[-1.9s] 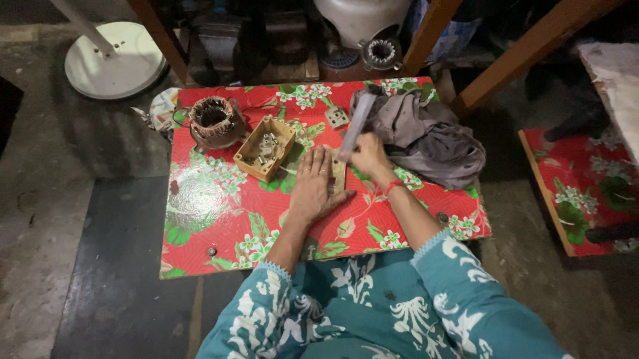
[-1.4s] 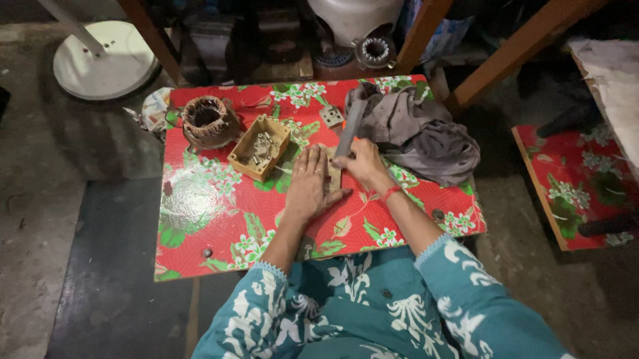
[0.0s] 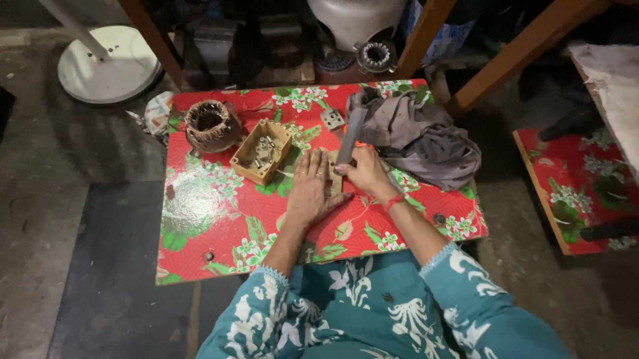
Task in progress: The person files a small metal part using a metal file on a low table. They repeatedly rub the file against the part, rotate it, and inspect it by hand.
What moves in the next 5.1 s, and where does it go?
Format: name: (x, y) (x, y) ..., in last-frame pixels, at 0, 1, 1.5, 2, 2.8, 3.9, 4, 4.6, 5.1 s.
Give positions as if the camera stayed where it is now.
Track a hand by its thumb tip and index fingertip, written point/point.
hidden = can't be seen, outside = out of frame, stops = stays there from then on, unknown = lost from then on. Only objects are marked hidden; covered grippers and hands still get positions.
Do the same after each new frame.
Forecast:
flat grey metal file: (350, 138) (352, 126) (350, 138) (359, 126) (354, 123) (356, 125) (354, 134) (357, 127) (356, 137)
right hand: (336, 163)/(341, 157) (336, 160)/(342, 155) (336, 164)/(336, 152) (344, 161)/(352, 157) (341, 154)/(356, 151) (340, 160)/(351, 156) (340, 161)/(345, 155) stops

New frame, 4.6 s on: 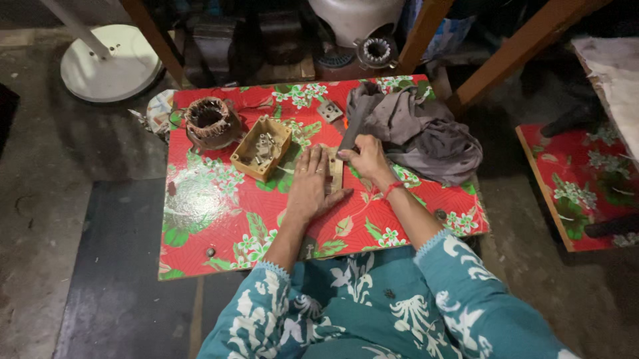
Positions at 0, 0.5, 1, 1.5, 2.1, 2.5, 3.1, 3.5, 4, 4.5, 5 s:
flat grey metal file: (357, 125) (356, 135) (360, 130) (359, 134) (359, 127) (356, 131) (356, 129) (356, 135) (357, 132) (357, 135) (353, 138)

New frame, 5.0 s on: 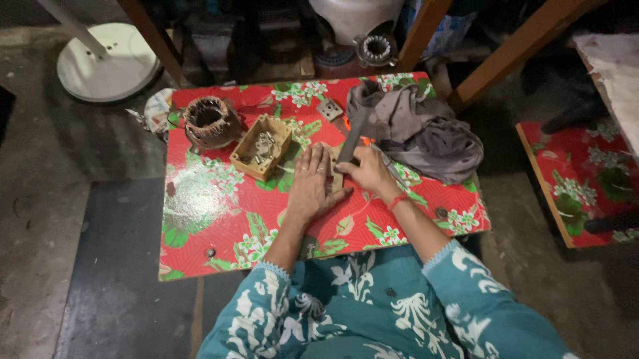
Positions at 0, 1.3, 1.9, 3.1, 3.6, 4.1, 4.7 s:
flat grey metal file: (353, 138) (354, 138) (356, 142) (364, 129) (363, 120) stops
right hand: (340, 166)/(343, 159) (338, 164)/(343, 157) (339, 166)/(342, 160) (345, 162)/(354, 156) (345, 147)/(352, 145) (344, 151)/(356, 148) (342, 151)/(356, 150)

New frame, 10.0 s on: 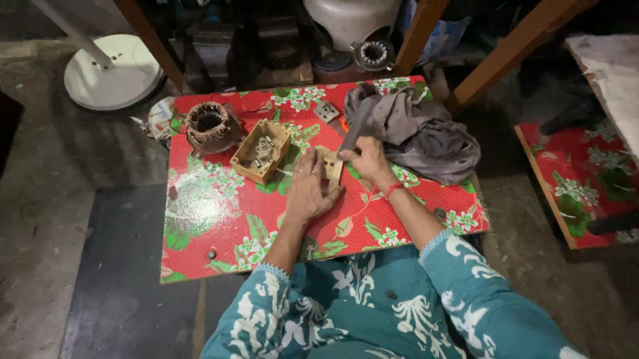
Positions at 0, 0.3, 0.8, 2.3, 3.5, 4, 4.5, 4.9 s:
flat grey metal file: (357, 126) (368, 145) (398, 147) (377, 145) (350, 137) (350, 142) stops
beige rectangular plate with holes: (329, 169) (327, 166) (339, 162) (342, 169) (334, 171) stops
left hand: (342, 189)/(317, 153) (345, 188)/(316, 148) (334, 161)/(320, 135) (341, 189)/(323, 142) (341, 192)/(326, 152) stops
right hand: (340, 156)/(349, 152) (345, 167)/(349, 165) (368, 156)/(379, 167) (357, 158)/(359, 158) (339, 163)/(352, 159) stops

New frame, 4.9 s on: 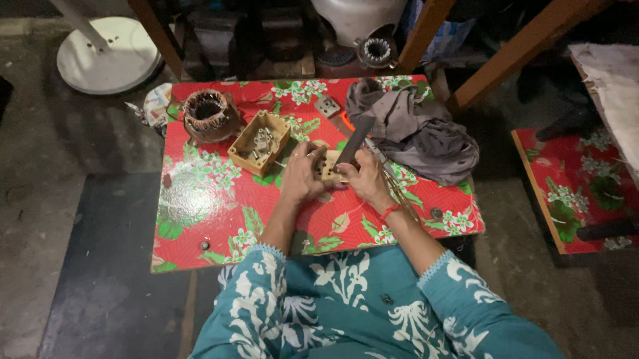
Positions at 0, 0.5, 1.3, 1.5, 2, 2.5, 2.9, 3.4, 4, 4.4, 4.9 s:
flat grey metal file: (354, 142) (355, 143) (349, 123) (352, 142) (354, 145) (358, 142) (357, 129) (352, 120) (351, 126) (345, 119) (347, 120)
right hand: (339, 166)/(349, 162) (341, 168)/(347, 161) (334, 150)/(343, 145) (338, 168)/(345, 160) (341, 169)/(348, 162) (341, 163)/(349, 164) (338, 151)/(351, 152) (334, 143)/(344, 142) (335, 150)/(340, 147) (333, 144)/(337, 140) (332, 145)/(339, 140)

